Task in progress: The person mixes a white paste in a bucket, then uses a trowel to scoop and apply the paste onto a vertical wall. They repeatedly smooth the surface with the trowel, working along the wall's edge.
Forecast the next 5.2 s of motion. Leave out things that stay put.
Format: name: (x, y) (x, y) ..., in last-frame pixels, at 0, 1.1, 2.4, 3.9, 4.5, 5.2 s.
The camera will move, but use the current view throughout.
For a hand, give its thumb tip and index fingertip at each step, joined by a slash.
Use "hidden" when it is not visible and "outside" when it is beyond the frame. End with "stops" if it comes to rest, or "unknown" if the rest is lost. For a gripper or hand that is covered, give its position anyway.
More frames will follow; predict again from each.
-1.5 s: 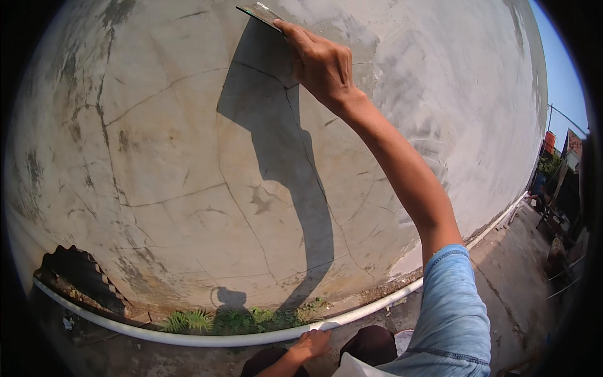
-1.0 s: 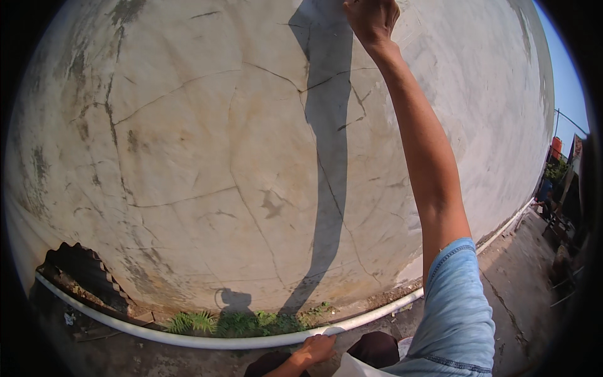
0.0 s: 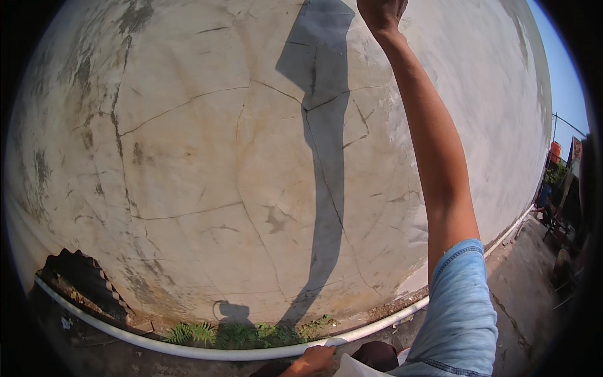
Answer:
rectangular metal scraper with green edge: hidden (236, 6) outside hidden hidden outside
left hand: (332, 361)/(331, 352) (331, 361)/(329, 351) (330, 359)/(325, 350) (322, 356)/(323, 351) (321, 357)/(318, 350) (319, 359)/(318, 349)
right hand: outside (278, 15)/(265, 1) outside outside outside outside

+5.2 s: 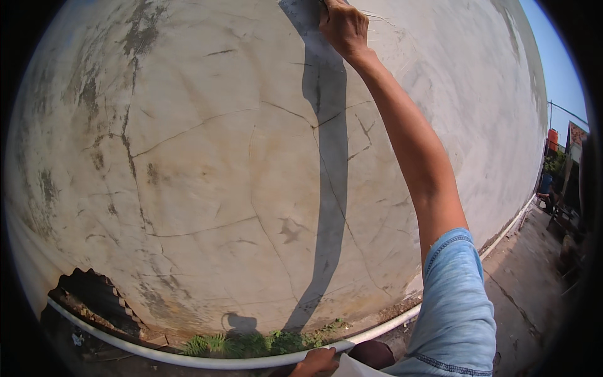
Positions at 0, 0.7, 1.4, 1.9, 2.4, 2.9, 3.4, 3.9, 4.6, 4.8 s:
rectangular metal scraper with green edge: (323, 6) (333, 9) (343, 13) (450, 35) (237, 33) (419, 37) (357, 25) (426, 119) (487, 338) (455, 366)
left hand: (335, 361)/(334, 352) (333, 361)/(331, 355) (331, 363)/(326, 356) (334, 367)/(329, 357) (333, 365)/(327, 356) (333, 368)/(327, 358) (336, 365)/(328, 356) (341, 357)/(333, 351) (386, 348)/(384, 343) (420, 368)/(417, 367)
right hand: (321, 7)/(319, 3) outside (336, 15)/(342, 4) (440, 47)/(439, 45) (249, 56)/(241, 36) (412, 47)/(416, 41) (363, 44)/(360, 30) (439, 140)/(429, 129) (482, 343)/(485, 341) (450, 368)/(450, 367)

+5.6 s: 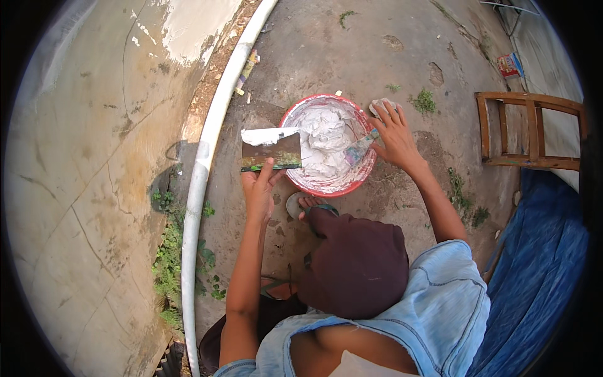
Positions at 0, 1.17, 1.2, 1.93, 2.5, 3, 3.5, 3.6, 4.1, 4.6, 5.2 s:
rectangular metal scraper with green edge: (271, 150) (301, 164) (301, 163) (320, 174) (303, 165) (300, 160) (301, 154) (299, 152) (311, 153) (315, 157) (321, 166)
putty knife with blue-green handle: (364, 144) (355, 151) (355, 151) (352, 135) (369, 147) (368, 145) (368, 136) (373, 135) stops
left hand: (269, 160)/(269, 154) (304, 171)/(297, 163) (305, 171)/(298, 164) (324, 182)/(318, 174) (304, 170)/(303, 167) (300, 165)/(299, 162) (298, 166)/(299, 162) (299, 166)/(301, 162) (314, 179)/(309, 149) (313, 178)/(318, 154) (312, 180)/(323, 162)
right hand: (373, 138)/(370, 119) (375, 169)/(374, 154) (374, 168)/(373, 153) (373, 153)/(367, 156) (384, 165)/(385, 159) (393, 166)/(389, 152) (391, 147)/(389, 135) (389, 141)/(389, 130) (338, 187)/(337, 190) (354, 165)/(352, 163) (352, 154)/(336, 147)

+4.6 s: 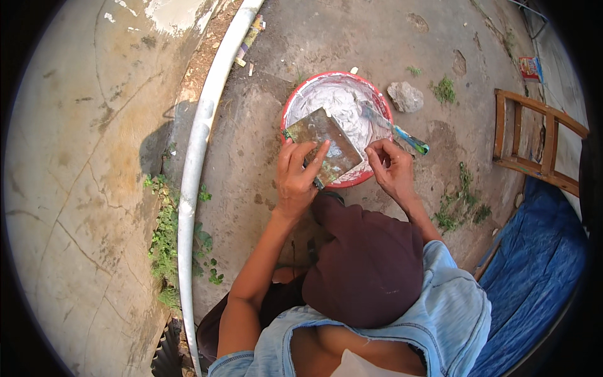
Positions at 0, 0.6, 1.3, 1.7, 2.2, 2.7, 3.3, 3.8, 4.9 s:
rectangular metal scraper with green edge: (324, 145) (331, 157) (333, 157) (277, 131) (274, 132) (321, 126) hidden hidden hidden
left hand: (320, 168)/(328, 143) (320, 170)/(333, 152) (322, 173)/(328, 151) (279, 142)/(277, 138) (267, 145)/(270, 142) (326, 157)/(326, 145) (192, 188)/(182, 168) (223, 172)/(213, 151) (214, 182)/(202, 165)
right hand: (368, 157)/(366, 153) (368, 148)/(350, 137) (373, 132)/(363, 113) (371, 185)/(368, 154) (385, 191)/(382, 180) (338, 134)/(324, 133) unknown

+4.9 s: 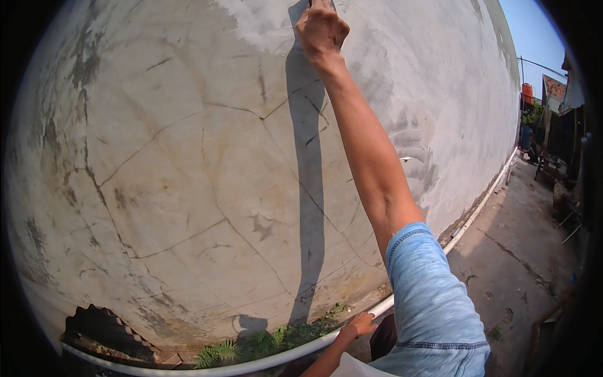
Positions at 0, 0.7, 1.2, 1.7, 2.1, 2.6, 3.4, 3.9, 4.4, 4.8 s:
rectangular metal scraper with green edge: (318, 3) (268, 8) (253, 25) (238, 45) (226, 64) (228, 62) (231, 58) (247, 38) outside (253, 21)
right hand: (306, 12)/outside (270, 26)/(261, 4) outside outside (256, 56)/(223, 50) outside (266, 61)/(234, 50) (271, 54)/(247, 38) (353, 2)/outside (274, 29)/(266, 12)

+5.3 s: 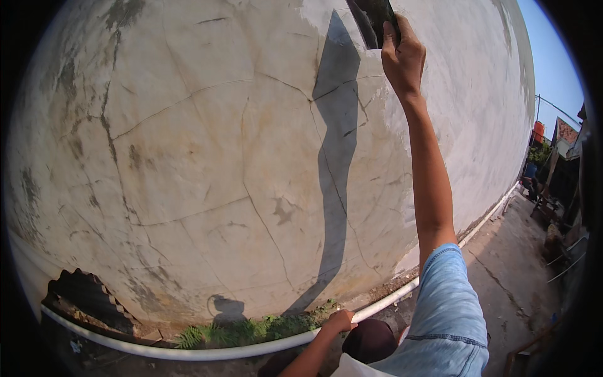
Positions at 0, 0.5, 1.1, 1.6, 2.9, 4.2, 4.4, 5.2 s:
rectangular metal scraper with green edge: (373, 19) (386, 150) (365, 243) (369, 255) (370, 265) (408, 324) (406, 333) (404, 338)
left hand: (355, 326)/(352, 315) (353, 266)/(349, 264) (351, 262)/(341, 257) (348, 266)/(347, 259) (345, 276)/(346, 272) (401, 316)/(399, 312) (403, 328)/(399, 321) (402, 340)/(397, 324)
right hand: (387, 26)/(387, 16) (403, 162)/(395, 153) (373, 255)/(377, 248) (376, 265)/(380, 259) (379, 274)/(382, 267) (416, 335)/(416, 336) (414, 346)/(413, 347) (412, 350)/(410, 353)

